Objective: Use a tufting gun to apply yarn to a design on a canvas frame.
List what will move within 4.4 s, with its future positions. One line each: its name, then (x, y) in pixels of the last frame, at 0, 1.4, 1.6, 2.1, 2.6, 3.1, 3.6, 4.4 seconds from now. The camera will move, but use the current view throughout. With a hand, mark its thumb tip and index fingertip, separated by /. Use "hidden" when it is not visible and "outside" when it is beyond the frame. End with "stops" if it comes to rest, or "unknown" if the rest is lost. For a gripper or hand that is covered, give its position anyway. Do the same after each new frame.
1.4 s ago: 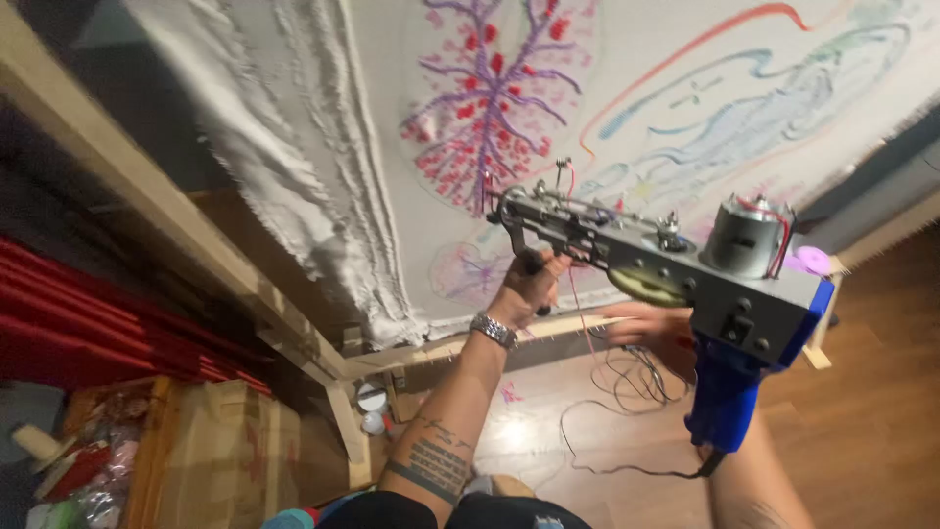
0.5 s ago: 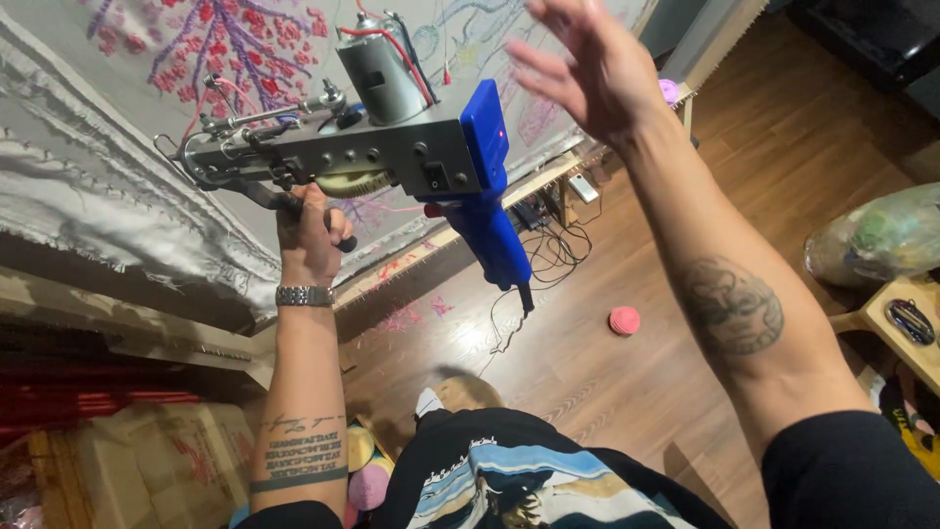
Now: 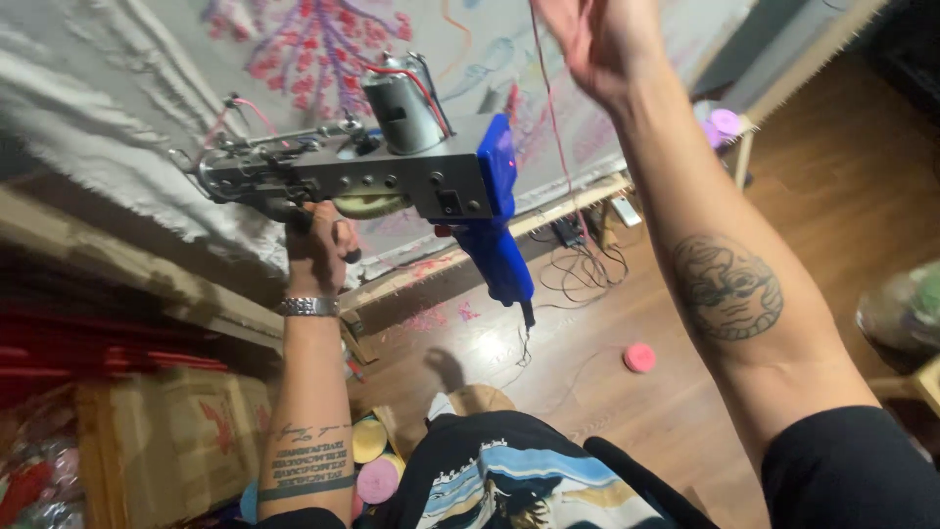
silver and blue tufting gun: (399, 176) (512, 168) (515, 166) (510, 157) (487, 139) (505, 145) (510, 159) (488, 152)
left hand: (324, 197)/(329, 211) (394, 175)/(407, 175) (395, 173)/(401, 161) (392, 163)/(399, 156) (381, 143)/(391, 138) (393, 155)/(396, 140) (403, 163)/(405, 154) (393, 148)/(394, 138)

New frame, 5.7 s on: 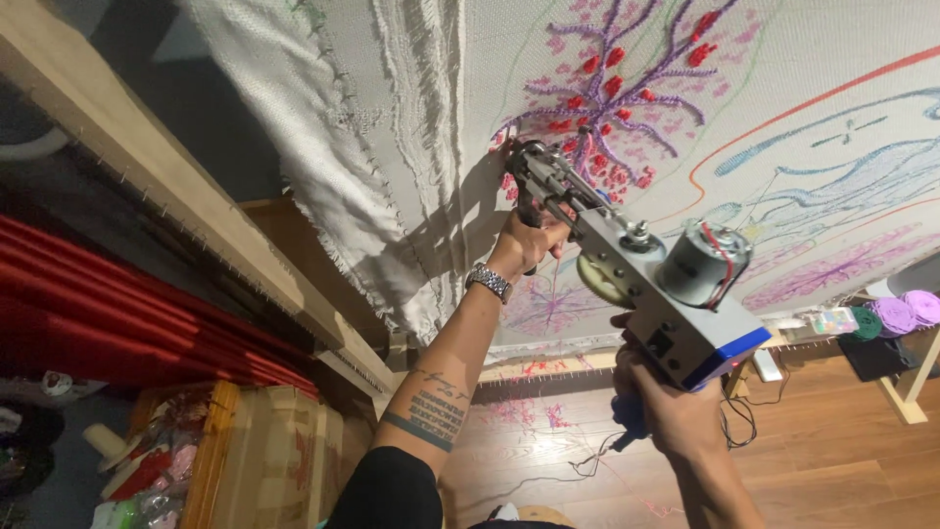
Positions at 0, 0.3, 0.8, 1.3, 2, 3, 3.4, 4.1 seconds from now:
silver and blue tufting gun: (643, 291) (697, 305) (747, 319) (760, 343) (758, 351) (748, 355) (731, 345) (746, 351)
pink yarn strand: (552, 301) (553, 335) (567, 347) (596, 358) (590, 363) (585, 367) (575, 360) (566, 366)
left hand: (566, 231)/(568, 231) (594, 258)/(600, 254) (613, 267)/(610, 263) (507, 195)/(483, 193) (518, 206)/(501, 203) (501, 203)/(500, 207) (506, 184)/(503, 161) (601, 305)/(601, 288)
right hand: (628, 364)/(630, 326) (695, 394)/(686, 348) (731, 425)/(711, 364) (746, 449)/(732, 394) (738, 455)/(728, 400) (739, 464)/(724, 394) (730, 456)/(722, 400) (743, 447)/(723, 391)

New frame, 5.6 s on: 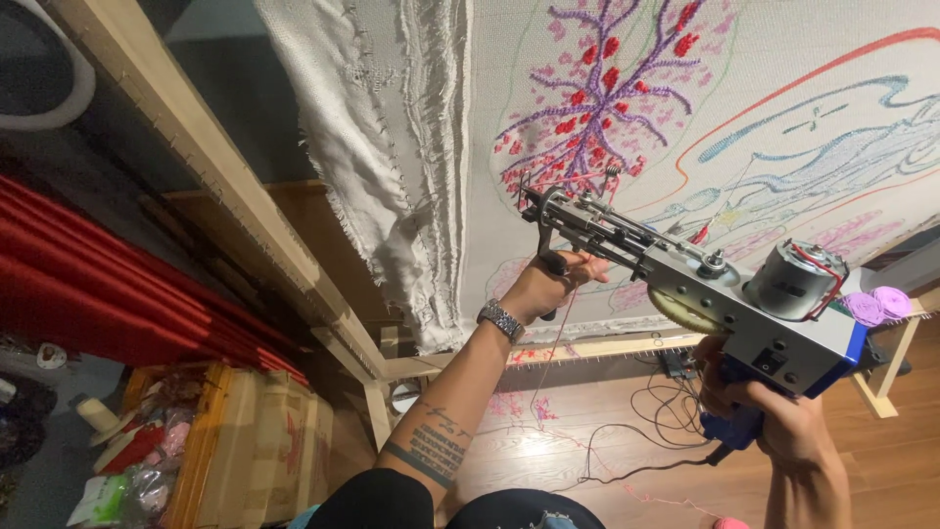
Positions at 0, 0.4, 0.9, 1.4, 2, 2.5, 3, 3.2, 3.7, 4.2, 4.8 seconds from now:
silver and blue tufting gun: (730, 306) (730, 304) (709, 285) (692, 266) (636, 264) (626, 268) (631, 257) (644, 258) (714, 281) (739, 295) (772, 290)
pink yarn strand: (561, 326) (560, 325) (554, 322) (550, 317) (547, 288) (550, 284) (557, 279) (560, 277) (579, 309) (584, 320) (598, 309)
left hand: (597, 266)/(605, 268) (601, 266)/(606, 272) (595, 242)/(596, 244) (589, 234)/(593, 239) (568, 219)/(554, 225) (551, 221)/(537, 219) (556, 210)/(547, 208) (546, 215)/(556, 204) (599, 241)/(607, 242) (611, 243)/(620, 240) (536, 172)/(523, 170)
right hand: (735, 395)/(713, 354) (739, 394)/(728, 362) (708, 372)/(690, 320) (694, 358)/(675, 306) (625, 343)/(629, 302) (603, 339)/(598, 310) (609, 329)/(606, 297) (622, 331)/(616, 288) (703, 372)/(689, 319) (728, 389)/(703, 331) (756, 389)/(732, 332)

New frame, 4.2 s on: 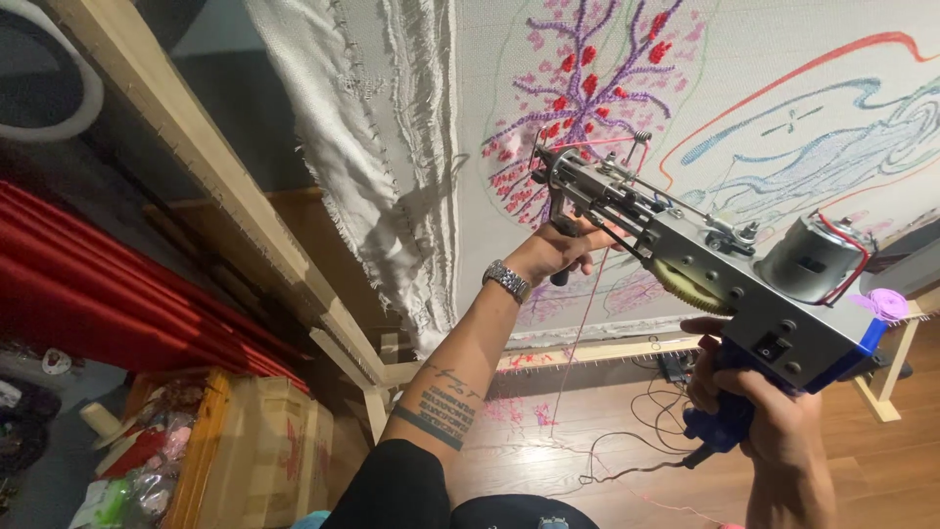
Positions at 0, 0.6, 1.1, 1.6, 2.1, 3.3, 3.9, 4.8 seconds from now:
silver and blue tufting gun: (734, 288) (765, 283) (756, 289) (738, 286) (723, 282) (747, 280) (715, 265) (650, 244)
pink yarn strand: (585, 316) (598, 304) (601, 314) (580, 314) (569, 322) (576, 317) (566, 313) (561, 276)
left hand: (610, 241)/(619, 238) (537, 173)/(525, 171) (512, 151)/(509, 146) (542, 219)/(541, 227) (598, 257)/(597, 251) (614, 255)/(613, 257) (606, 241)/(604, 243) (565, 211)/(577, 197)
right hand: (724, 378)/(700, 323) (751, 378)/(728, 324) (744, 386)/(718, 329) (734, 380)/(707, 327) (726, 370)/(698, 325) (743, 372)/(715, 322) (715, 352)/(683, 303) (646, 313)/(642, 272)

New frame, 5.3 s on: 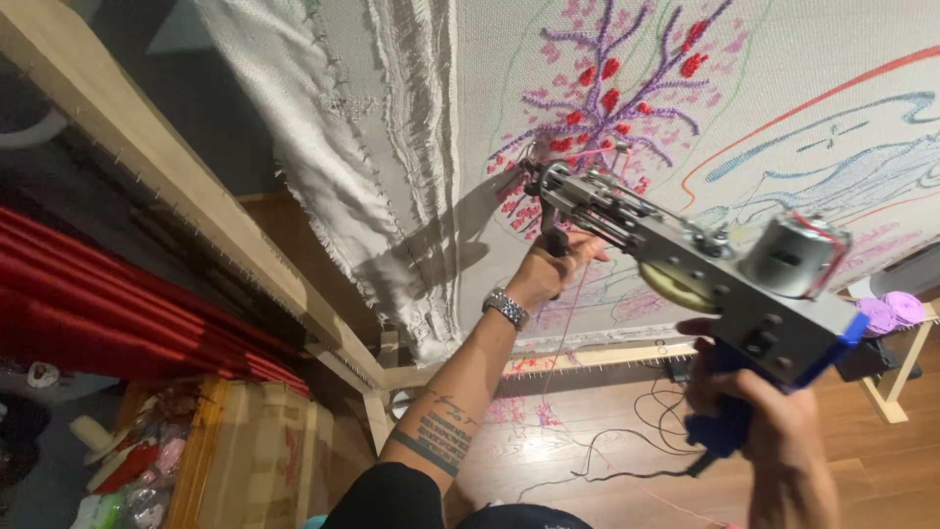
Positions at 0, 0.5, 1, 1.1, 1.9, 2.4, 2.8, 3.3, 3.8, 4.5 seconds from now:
silver and blue tufting gun: (720, 287) (780, 321) (769, 315) (771, 316) (733, 307) (709, 292) (651, 276) (648, 267) (693, 275) (776, 295)
pink yarn strand: (568, 323) (583, 345) (584, 341) (585, 341) (573, 337) (566, 332) (555, 307) (554, 298) (563, 315) (590, 325)
left hand: (597, 243)/(604, 253) (622, 270)/(629, 265) (619, 280)/(622, 269) (617, 281)/(621, 268) (602, 272)/(602, 267) (595, 257)/(597, 256) (581, 235)/(578, 240) (577, 229)/(571, 231) (596, 241)/(585, 236) (609, 242)/(603, 235)
right hand: (720, 384)/(700, 329) (783, 431)/(754, 372) (771, 430)/(738, 372) (773, 430)/(737, 369) (738, 411)/(699, 352) (709, 392)/(679, 340) (644, 367)/(637, 335) (640, 357)/(628, 313) (687, 371)/(663, 316) (765, 416)/(728, 345)

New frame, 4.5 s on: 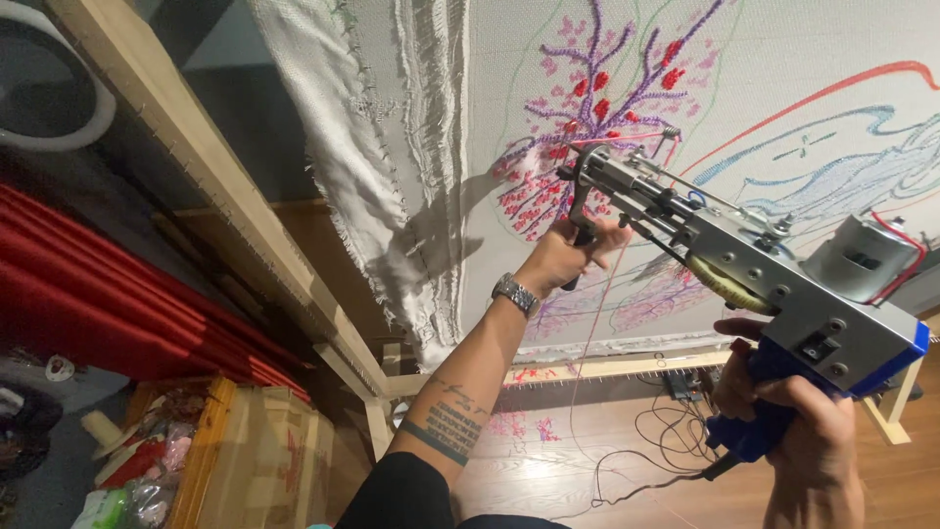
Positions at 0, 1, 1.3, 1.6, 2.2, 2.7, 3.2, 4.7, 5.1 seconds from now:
silver and blue tufting gun: (770, 282) (733, 305) (727, 306) (747, 307) (738, 308) (730, 303) (716, 285) (705, 278) (749, 293)
pink yarn strand: (596, 316) (587, 318) (583, 319) (595, 323) (582, 332) (576, 338) (576, 331) (578, 314) (589, 326)
left hand: (615, 237)/(609, 232) (528, 232)/(530, 235) (552, 232)/(554, 245) (538, 197)/(538, 203) (607, 273)/(600, 252) (614, 272)/(611, 280) (610, 259)/(609, 259) (603, 244)/(606, 243) (627, 259)/(622, 267)
right hand: (760, 389)/(726, 327) (738, 399)/(711, 340) (733, 402)/(708, 341) (748, 403)/(723, 344) (743, 400)/(715, 343) (738, 399)/(700, 341) (722, 377)/(696, 320) (699, 364)/(684, 320) (743, 392)/(715, 334)

